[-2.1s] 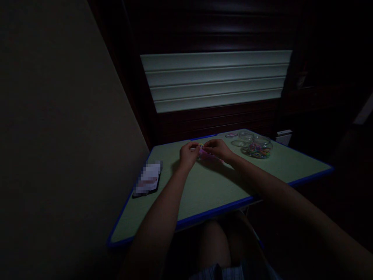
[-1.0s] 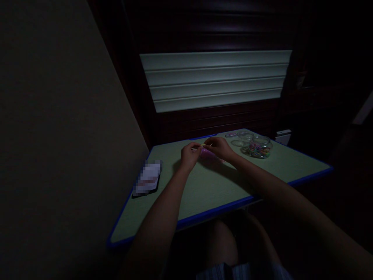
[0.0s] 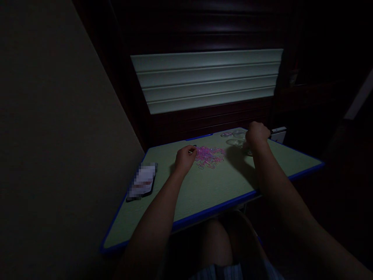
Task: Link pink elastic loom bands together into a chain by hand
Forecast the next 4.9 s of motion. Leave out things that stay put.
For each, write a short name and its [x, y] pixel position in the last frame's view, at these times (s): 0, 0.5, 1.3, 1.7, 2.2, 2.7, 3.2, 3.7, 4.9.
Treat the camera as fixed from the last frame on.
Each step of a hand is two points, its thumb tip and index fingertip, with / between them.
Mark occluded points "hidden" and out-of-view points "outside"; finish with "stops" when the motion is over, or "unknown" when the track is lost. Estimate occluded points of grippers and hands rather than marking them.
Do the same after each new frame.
left hand: [197, 151]/[198, 151] [197, 152]/[198, 151] [195, 151]/[196, 151] [193, 154]/[195, 154] [192, 155]/[194, 156] [191, 155]/[192, 157] [191, 155]/[192, 156] [192, 155]/[194, 156] [196, 149]/[196, 149]
right hand: [253, 130]/[250, 131] [256, 128]/[255, 130] [220, 137]/[218, 138] [209, 149]/[206, 149] [203, 144]/[200, 145] [197, 147]/[196, 147] stops

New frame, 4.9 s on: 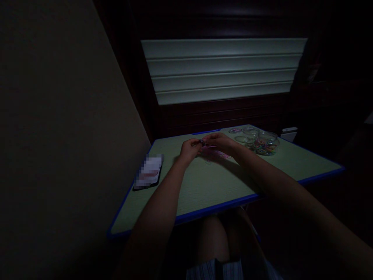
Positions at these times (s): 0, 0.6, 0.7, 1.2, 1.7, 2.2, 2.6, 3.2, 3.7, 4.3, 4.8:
right hand: [204, 141]/[203, 141] [209, 139]/[207, 139] [210, 140]/[207, 139] [212, 141]/[208, 140] [206, 139]/[202, 136] [205, 142]/[201, 141] [206, 143]/[202, 144] [202, 141]/[202, 142] [204, 138]/[204, 139] [203, 143]/[203, 143] [204, 136]/[203, 135]

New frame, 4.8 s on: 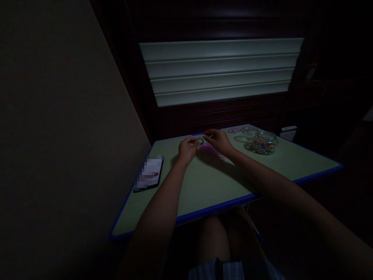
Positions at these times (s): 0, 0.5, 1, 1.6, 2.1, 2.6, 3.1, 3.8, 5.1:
black hair tie: [200, 141] [201, 142] [202, 143] [201, 141] [200, 141] [201, 142] [210, 141] hidden hidden
left hand: [199, 141]/[198, 141] [200, 143]/[200, 142] [203, 144]/[201, 143] [201, 141]/[199, 142] [199, 141]/[198, 142] [201, 143]/[199, 143] [201, 146]/[202, 146] [201, 148]/[201, 149] [199, 148]/[198, 150]
right hand: [203, 137]/[202, 136] [204, 142]/[201, 139] [204, 141]/[203, 141] [204, 142]/[204, 142] [204, 138]/[203, 140] [203, 142]/[202, 142] [212, 138]/[210, 139] [262, 121]/[263, 124] [227, 134]/[224, 135]

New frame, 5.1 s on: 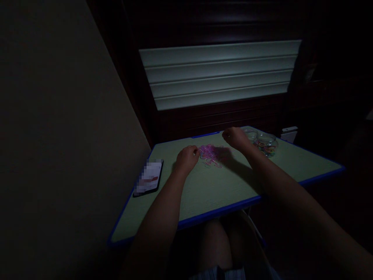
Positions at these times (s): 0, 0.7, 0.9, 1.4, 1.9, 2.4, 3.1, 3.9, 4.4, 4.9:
clear jar of colorful hair ties: [266, 145] [266, 145] [266, 145] [266, 145] [266, 143] [265, 144] [236, 133] [225, 134] stops
right hand: [226, 136]/[224, 138] [226, 139]/[224, 142] [226, 139]/[225, 142] [228, 137]/[225, 139] [253, 137]/[252, 130] [257, 146]/[267, 131] [232, 136]/[237, 127] [220, 135]/[229, 128] [222, 132]/[230, 116] [246, 136]/[259, 123]

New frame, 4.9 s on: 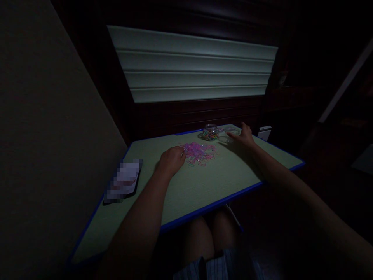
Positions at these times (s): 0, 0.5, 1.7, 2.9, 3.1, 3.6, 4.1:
empty clear jar: [233, 133] [231, 133] [226, 138] stops
right hand: [229, 135]/[241, 123] [226, 139]/[233, 127] [222, 142]/[228, 129] [198, 146]/[193, 144] [198, 146]/[193, 144] [197, 154]/[194, 152] [197, 154]/[195, 154]

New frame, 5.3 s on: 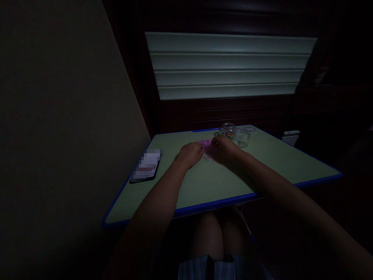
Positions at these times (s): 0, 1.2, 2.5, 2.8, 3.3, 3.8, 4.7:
left hand: [203, 150]/[202, 151] [206, 141]/[206, 145] [206, 140]/[206, 144] [204, 138]/[205, 142] [206, 139]/[206, 145] [207, 141]/[207, 145] [208, 143]/[207, 145]
right hand: [214, 147]/[212, 146] [212, 141]/[209, 139] [209, 143]/[211, 146] [210, 142]/[211, 144] stops

